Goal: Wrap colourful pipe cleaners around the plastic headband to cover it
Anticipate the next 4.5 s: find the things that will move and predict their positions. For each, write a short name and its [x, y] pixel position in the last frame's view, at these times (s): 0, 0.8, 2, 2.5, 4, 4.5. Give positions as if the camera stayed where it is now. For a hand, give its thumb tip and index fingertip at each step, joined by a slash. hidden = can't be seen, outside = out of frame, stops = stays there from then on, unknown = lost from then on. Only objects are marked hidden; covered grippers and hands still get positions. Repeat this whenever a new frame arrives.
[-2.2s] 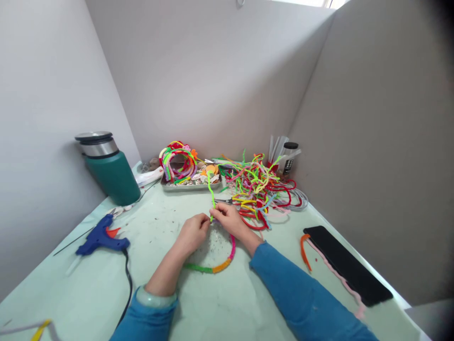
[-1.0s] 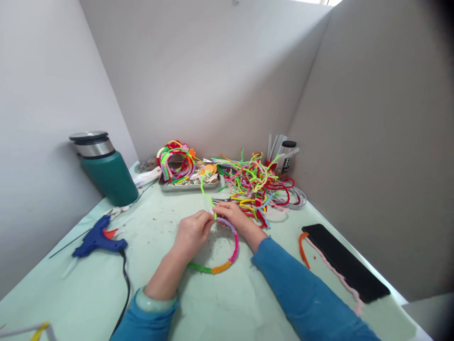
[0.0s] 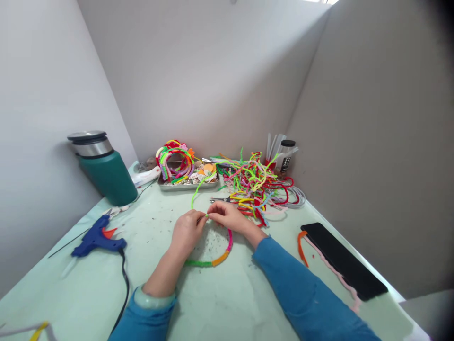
neon green pipe cleaner: [194, 197] [194, 197] [196, 201] [194, 202] [195, 221] [196, 221]

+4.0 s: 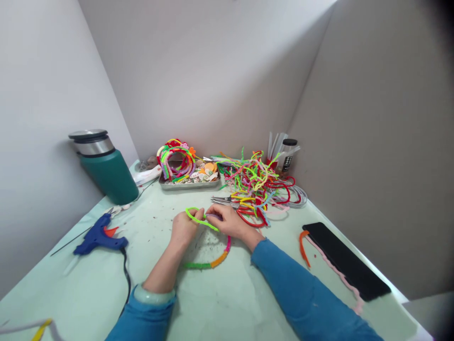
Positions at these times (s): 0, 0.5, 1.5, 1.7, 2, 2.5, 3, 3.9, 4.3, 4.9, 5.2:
neon green pipe cleaner: [196, 220] [197, 220] [198, 217] [203, 214] [203, 213] [205, 211] [212, 215] [207, 201] [201, 201] [201, 218] [202, 217]
left hand: [203, 210]/[203, 221] [203, 210]/[201, 223] [203, 211]/[201, 217] [203, 212]/[203, 208] [201, 217]/[208, 212] [204, 214]/[207, 215] [205, 215]/[208, 221] [206, 215]/[207, 212] [205, 219]/[206, 216] [207, 212]/[204, 222] [207, 212]/[203, 223]

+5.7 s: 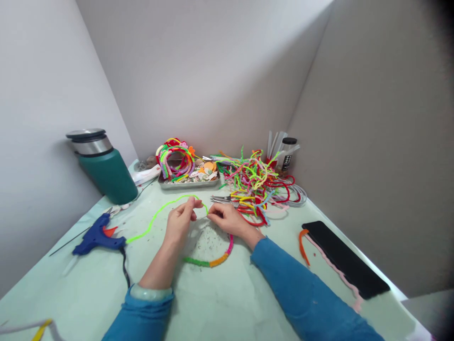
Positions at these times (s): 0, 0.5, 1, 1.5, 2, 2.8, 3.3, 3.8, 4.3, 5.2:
neon green pipe cleaner: [165, 206] [183, 209] [196, 196] [199, 200] [208, 230] [199, 218] [162, 219] [182, 219] [168, 235] [170, 238]
left hand: [194, 200]/[201, 203] [203, 218]/[210, 210] [207, 215]/[207, 222] [206, 218]/[210, 218] [207, 222]/[209, 218] [205, 209]/[206, 217] [198, 202]/[203, 207] [205, 215]/[209, 210] [204, 216]/[210, 213] [204, 219]/[209, 216]

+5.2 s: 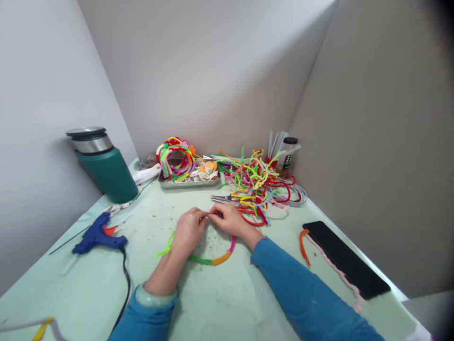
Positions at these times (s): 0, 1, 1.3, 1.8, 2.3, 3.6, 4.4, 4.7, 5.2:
neon green pipe cleaner: [171, 238] [167, 226] [170, 227] [205, 234] [203, 227] [202, 224] [180, 231] [170, 221] [174, 220]
left hand: [204, 219]/[210, 216] [207, 215]/[208, 221] [208, 217]/[210, 219] [205, 221]/[208, 220] [206, 215]/[207, 221] [212, 211]/[211, 214] [209, 214]/[205, 219] [208, 213]/[204, 225] [207, 212]/[204, 224]

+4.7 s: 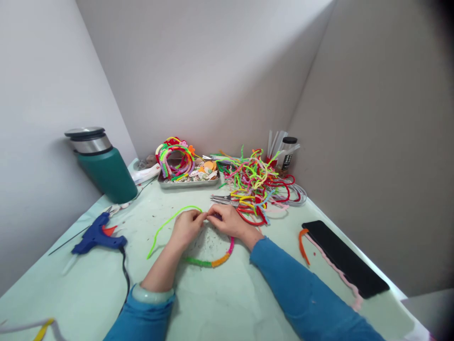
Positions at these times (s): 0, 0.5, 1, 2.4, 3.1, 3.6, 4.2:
neon green pipe cleaner: [169, 221] [173, 220] [178, 215] [166, 233] [199, 243] [199, 237] [199, 238]
left hand: [207, 213]/[204, 224] [206, 212]/[203, 224] [206, 215]/[210, 211] [208, 216]/[210, 219] stops

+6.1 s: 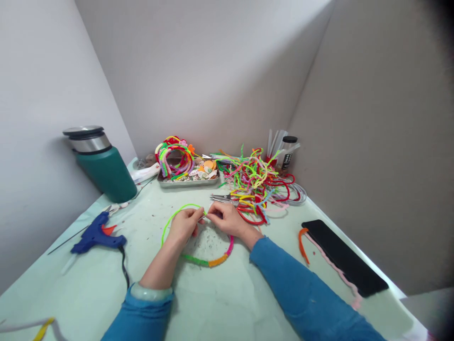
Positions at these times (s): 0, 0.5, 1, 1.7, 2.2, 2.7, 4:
neon green pipe cleaner: [175, 214] [177, 211] [177, 225] [205, 225] [202, 234] [195, 242] [167, 226]
left hand: [204, 208]/[204, 221] [208, 215]/[209, 210] [204, 216]/[210, 210] [208, 215]/[210, 217] [209, 219]/[208, 220] [209, 215]/[209, 219] [203, 213]/[202, 216]

